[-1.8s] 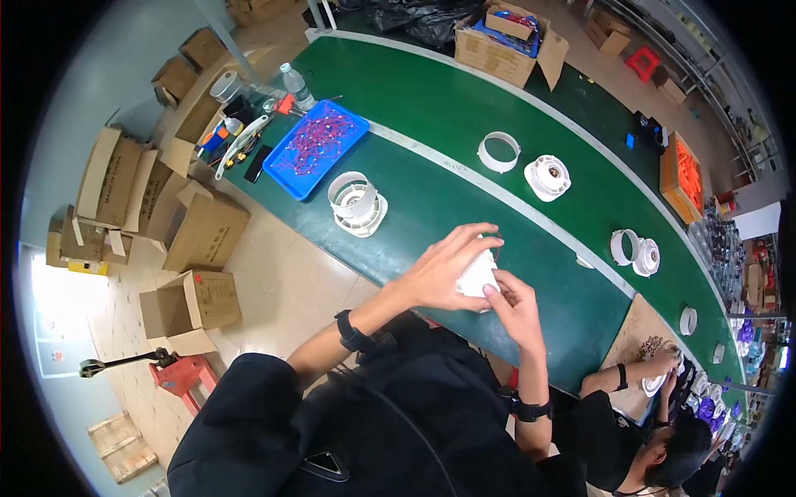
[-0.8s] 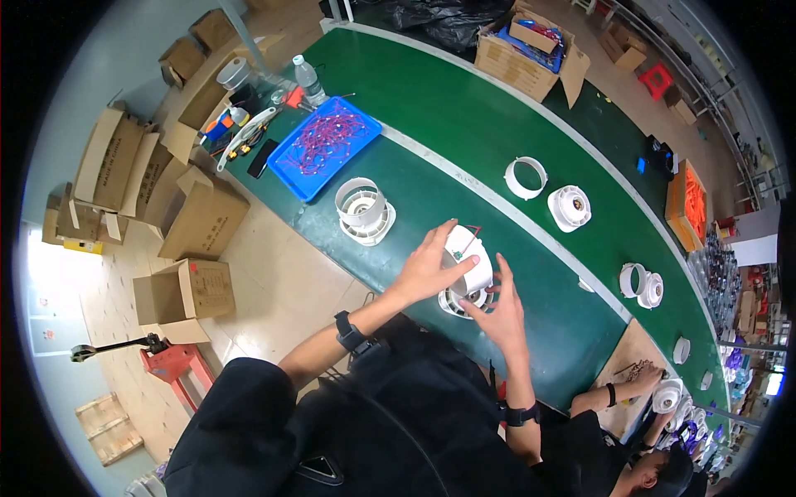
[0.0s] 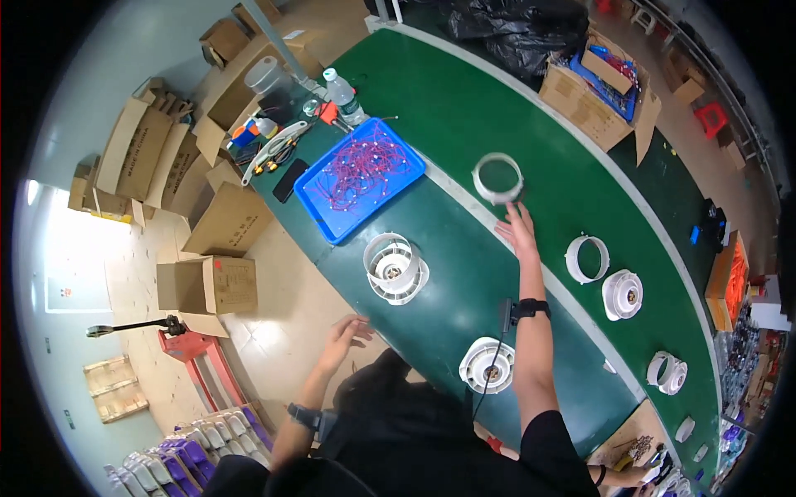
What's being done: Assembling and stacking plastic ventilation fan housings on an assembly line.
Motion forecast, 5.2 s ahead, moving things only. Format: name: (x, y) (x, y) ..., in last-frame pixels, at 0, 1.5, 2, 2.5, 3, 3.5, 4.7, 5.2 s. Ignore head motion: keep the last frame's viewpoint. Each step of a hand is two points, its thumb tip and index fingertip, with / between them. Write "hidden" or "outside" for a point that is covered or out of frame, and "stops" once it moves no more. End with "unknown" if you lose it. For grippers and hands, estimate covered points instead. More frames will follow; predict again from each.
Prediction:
white plastic ring with red wire: (498, 179) (500, 158) stops
white square fan base: (488, 365) (552, 215) (537, 190) stops
white plastic ring with red wire: (389, 258) (389, 258) (389, 258) (389, 258) (418, 278) (487, 372) (528, 442) (523, 442)
white square fan base: (399, 277) (399, 277) (399, 277) (399, 277) (422, 305) outside stops
left hand: (361, 320)/(372, 319) (420, 329)/(409, 340) (420, 329)/(410, 340) (380, 274)/(378, 275) (402, 277)/(407, 256) (469, 341)/(490, 328) (533, 437)/(552, 393) (533, 417)/(539, 392)
right hand: (515, 208)/(522, 205) (558, 229)/(555, 234) (530, 273)/(525, 267) (540, 371)/(533, 367) (513, 411)/(511, 404) (524, 383)/(525, 368) (520, 449)/(520, 434) (514, 449)/(512, 439)

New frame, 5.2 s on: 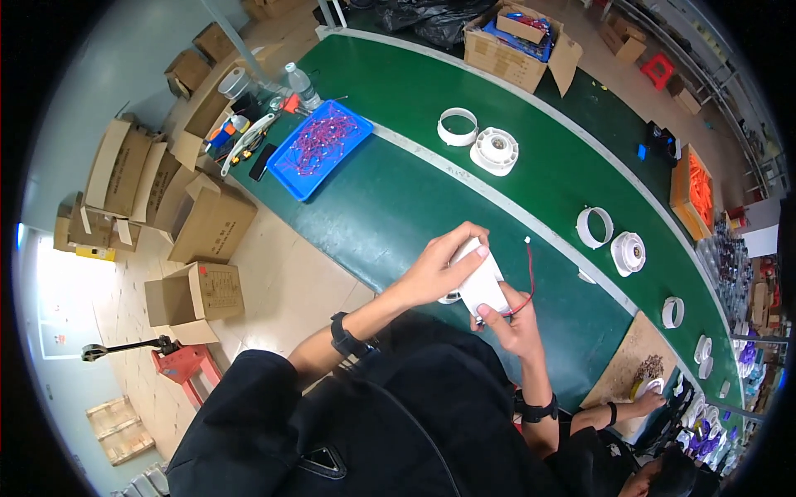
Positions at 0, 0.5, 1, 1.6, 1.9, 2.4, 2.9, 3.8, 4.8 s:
white plastic ring with red wire: (480, 280) (483, 283) (513, 288) (473, 255) (480, 268) (462, 280) (477, 267) (472, 268) (411, 115)
left hand: (487, 264)/(486, 241) (472, 242)/(481, 243) (462, 237)/(468, 249) (483, 286)/(481, 216) (479, 299)/(504, 250) (466, 261)/(475, 232) (453, 232)/(463, 234) (478, 288)/(476, 267) (323, 219)/(326, 217)
right hand: (481, 306)/(477, 299) (492, 306)/(484, 307) (568, 296)/(530, 283) (500, 287)/(505, 262) (473, 300)/(466, 295) (470, 324)/(459, 320) (498, 298)/(484, 291) (484, 279)/(466, 286) (438, 139)/(437, 140)

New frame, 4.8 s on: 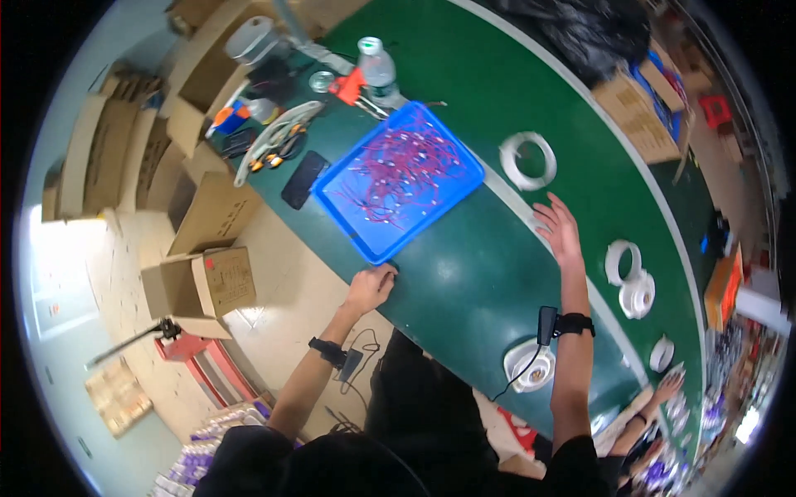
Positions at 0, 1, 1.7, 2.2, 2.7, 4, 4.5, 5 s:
white plastic ring with red wire: (529, 160) (524, 135) stops
white square fan base: (530, 365) (558, 318) (600, 307) stops
left hand: (392, 278)/(395, 274) (458, 251)/(455, 252) (459, 250)/(455, 253) (441, 242)/(439, 244) (471, 364)/(473, 357) (304, 450)/(309, 450) outside outside
right hand: (556, 209)/(549, 200) (553, 337)/(561, 326) (556, 308)/(557, 296) (483, 385)/(484, 379) (339, 425)/(339, 423) (207, 416)/(211, 418) outside outside

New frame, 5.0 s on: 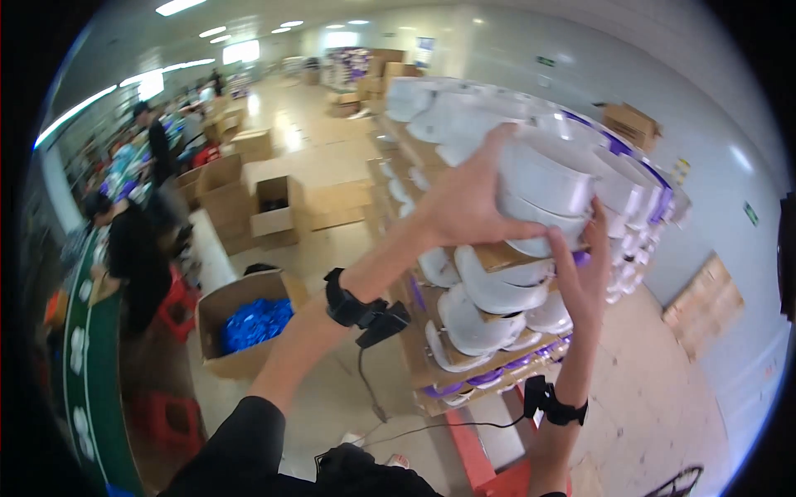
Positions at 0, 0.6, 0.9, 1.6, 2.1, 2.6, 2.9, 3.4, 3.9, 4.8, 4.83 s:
white fan housing with ring: (545, 189) (203, 424) (160, 459) (113, 455) (112, 458) stops
white fan housing with ring: (470, 128) (470, 128) (470, 128) (470, 128) (470, 128) (500, 140) (498, 141) (476, 141) (408, 138) (150, 439) (147, 443)
white fan housing with ring: (618, 193) (618, 193) (618, 193) (618, 193) (618, 193) (606, 191) (607, 190) (594, 196) (623, 213) (283, 297) (254, 309)
left hand: (540, 232)/(505, 127) (253, 444)/(183, 407) (185, 470)/(157, 465) (121, 460)/(113, 463) (258, 401)/(251, 384) (509, 161)/(441, 81) (502, 158)/(446, 80) (488, 160)/(422, 83) (394, 176)/(317, 100) (182, 439)/(137, 439) (178, 442)/(135, 444)
right hand: (551, 232)/(591, 196) (261, 423)/(258, 370) (175, 457)/(165, 433) (142, 453)/(140, 451) (378, 418)/(375, 410) (594, 211)/(652, 197) (588, 212)/(649, 184) (593, 226)/(641, 179) (592, 214)/(624, 189) (270, 313)/(297, 244) (254, 324)/(277, 255)

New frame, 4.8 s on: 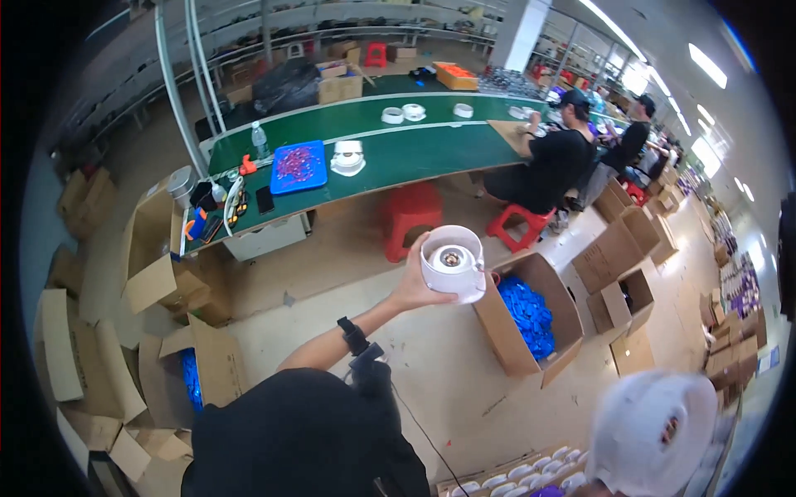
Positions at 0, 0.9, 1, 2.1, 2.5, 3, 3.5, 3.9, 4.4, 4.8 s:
white fan housing with ring: (453, 263) (365, 126) (364, 125) (377, 126) hidden hidden hidden hidden hidden hidden
white fan housing with ring: (653, 434) (416, 162) (412, 163) (378, 152) stops
left hand: (456, 299)/(431, 232) (375, 147)/(351, 138) (373, 146)/(350, 139) (359, 134)/(362, 124) (434, 241)/(440, 243) (593, 469)/(600, 470) unknown
right hand: (637, 429)/(678, 428) (424, 189)/(441, 169) (420, 190)/(435, 169) (394, 183)/(398, 172) (487, 334)/(492, 332) outside unknown

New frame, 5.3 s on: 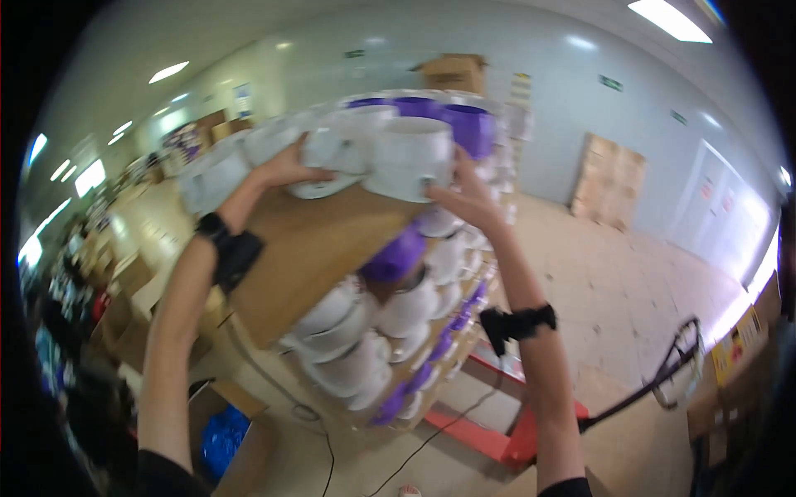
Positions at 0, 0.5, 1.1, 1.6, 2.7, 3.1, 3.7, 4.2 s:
white fan housing with ring: (332, 154) (317, 167) (295, 186) (294, 185) (133, 240) (93, 450) hidden hidden
white fan housing with ring: (409, 159) (415, 155) (418, 152) (421, 152) (340, 162) (165, 334) outside hidden
right hand: (427, 190)/(448, 146) (460, 171)/(457, 183) (451, 177)/(446, 187) (447, 180)/(444, 193) (403, 212)/(400, 177) (187, 362)/(186, 345) outside unknown

